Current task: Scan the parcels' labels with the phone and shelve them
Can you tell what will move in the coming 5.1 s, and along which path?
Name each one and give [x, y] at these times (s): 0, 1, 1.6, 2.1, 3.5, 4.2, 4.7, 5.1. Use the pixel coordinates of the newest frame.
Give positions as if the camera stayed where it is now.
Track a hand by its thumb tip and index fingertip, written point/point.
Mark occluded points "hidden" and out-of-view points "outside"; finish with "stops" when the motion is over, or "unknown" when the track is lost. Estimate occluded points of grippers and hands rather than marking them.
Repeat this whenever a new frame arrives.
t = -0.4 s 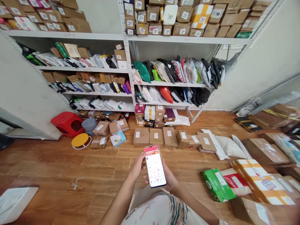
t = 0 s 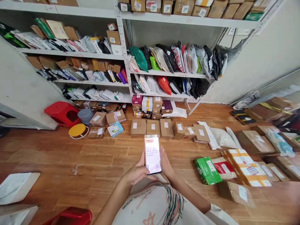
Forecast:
smartphone: [152, 154] [151, 158] [150, 159] [149, 159] [147, 155] [144, 153] [141, 152] [159, 156]
left hand: [150, 174]/[148, 148] [149, 165]/[146, 149] [146, 169]/[145, 150] [146, 170]/[143, 150] [143, 165]/[143, 146] [139, 163]/[139, 146] [136, 159]/[136, 145] [154, 160]/[154, 147]
right hand: [162, 149]/[154, 147] [155, 166]/[153, 153] [154, 169]/[150, 152] [153, 172]/[150, 154] [145, 169]/[143, 151] [146, 151]/[145, 149] [147, 148]/[142, 147] [165, 155]/[161, 151]

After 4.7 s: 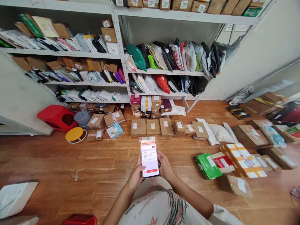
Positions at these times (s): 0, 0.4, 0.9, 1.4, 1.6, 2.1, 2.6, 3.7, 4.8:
smartphone: [150, 158] [167, 161] outside outside outside outside outside outside outside
left hand: [146, 167]/[142, 151] [163, 166]/[160, 151] outside outside outside outside outside unknown
right hand: [156, 154]/[150, 154] [174, 160]/[169, 156] outside unknown

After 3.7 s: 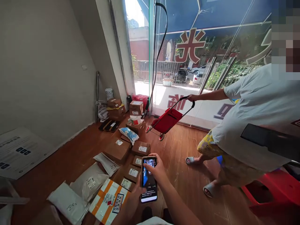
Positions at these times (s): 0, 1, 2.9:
smartphone: [149, 179] [174, 136] [169, 140]
right hand: [145, 165]/[149, 157] [169, 128]/[169, 125] [167, 128]/[163, 128]

